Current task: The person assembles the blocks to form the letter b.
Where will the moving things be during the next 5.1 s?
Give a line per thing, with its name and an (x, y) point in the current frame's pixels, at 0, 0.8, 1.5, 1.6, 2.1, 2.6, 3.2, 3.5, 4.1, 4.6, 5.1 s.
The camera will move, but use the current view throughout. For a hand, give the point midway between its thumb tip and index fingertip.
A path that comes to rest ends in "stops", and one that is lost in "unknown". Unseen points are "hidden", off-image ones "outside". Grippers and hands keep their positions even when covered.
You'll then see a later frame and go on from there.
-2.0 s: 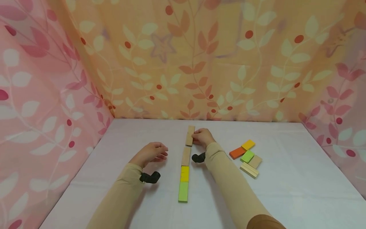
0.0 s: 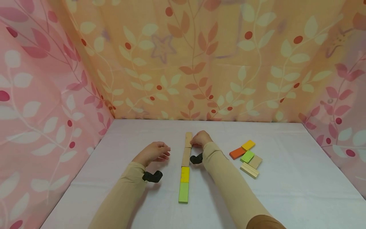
left hand: (168, 151) (170, 149) (176, 145) (177, 145) (184, 143) (197, 143) (218, 149) (227, 152) (235, 152) (236, 151) (238, 153)
right hand: (191, 143) (193, 139) (204, 129) (206, 128) (219, 129) (236, 135) (251, 143) (255, 148) (260, 153) (262, 154) (263, 154)

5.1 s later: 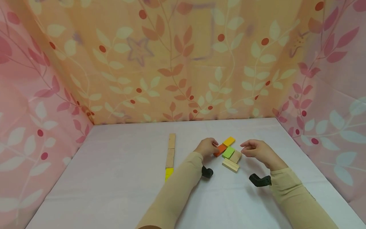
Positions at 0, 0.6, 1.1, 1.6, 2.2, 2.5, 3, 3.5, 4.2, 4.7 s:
orange block: (220, 150) (221, 148) (221, 150) (220, 147) (209, 143) (201, 144) (194, 150) (186, 154) (183, 159) (183, 159)
left hand: (219, 150) (220, 153) (219, 154) (219, 151) (206, 146) (198, 146) (193, 152) (185, 156) (181, 161) (181, 161)
right hand: (241, 149) (242, 150) (242, 149) (241, 149) (239, 149) (238, 149) (237, 150) (235, 152) stops

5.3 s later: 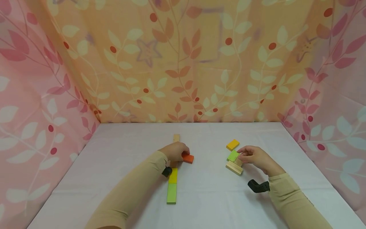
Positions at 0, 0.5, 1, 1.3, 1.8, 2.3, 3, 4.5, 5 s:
pale striped wooden block: (234, 168) (234, 168) (234, 168) (234, 168) (234, 168) (232, 169) (229, 169) (198, 159) (196, 158)
left hand: (185, 160) (185, 156) (181, 149) (177, 147) (172, 151) (171, 155) (172, 156) (170, 155) (169, 155)
right hand: (238, 156) (238, 157) (238, 159) (237, 160) (236, 165) (234, 169) (230, 172) (200, 162) (199, 161)

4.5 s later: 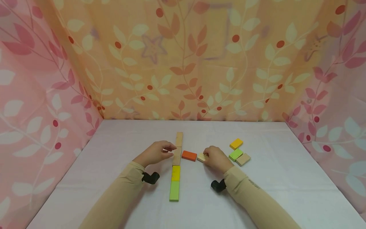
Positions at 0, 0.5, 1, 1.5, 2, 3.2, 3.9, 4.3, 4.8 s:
left hand: (174, 153) (173, 153) (173, 153) (173, 153) (173, 153) (174, 152) (190, 148) (201, 146) (218, 151)
right hand: (204, 160) (202, 159) (201, 161) (200, 162) (200, 162) (206, 157) (224, 149) (234, 148) (245, 149)

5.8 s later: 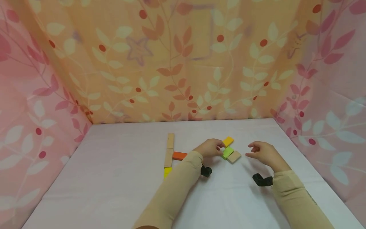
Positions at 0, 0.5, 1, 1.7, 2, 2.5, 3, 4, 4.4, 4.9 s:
green block: (228, 153) (228, 153) (228, 151) (229, 151) (229, 151) (228, 149) (222, 148) (211, 166) (210, 171) (209, 175)
left hand: (224, 152) (226, 154) (228, 154) (228, 153) (227, 154) (228, 152) (221, 150) (211, 168) (210, 173) (208, 174)

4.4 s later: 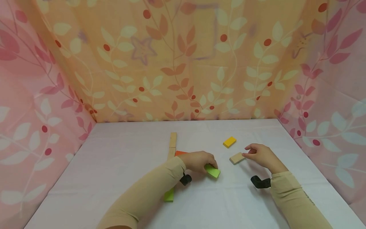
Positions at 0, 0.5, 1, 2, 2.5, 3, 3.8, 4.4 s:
left hand: (212, 173) (210, 173) (208, 175) (207, 174) (206, 171) (203, 163) (179, 158) (167, 160)

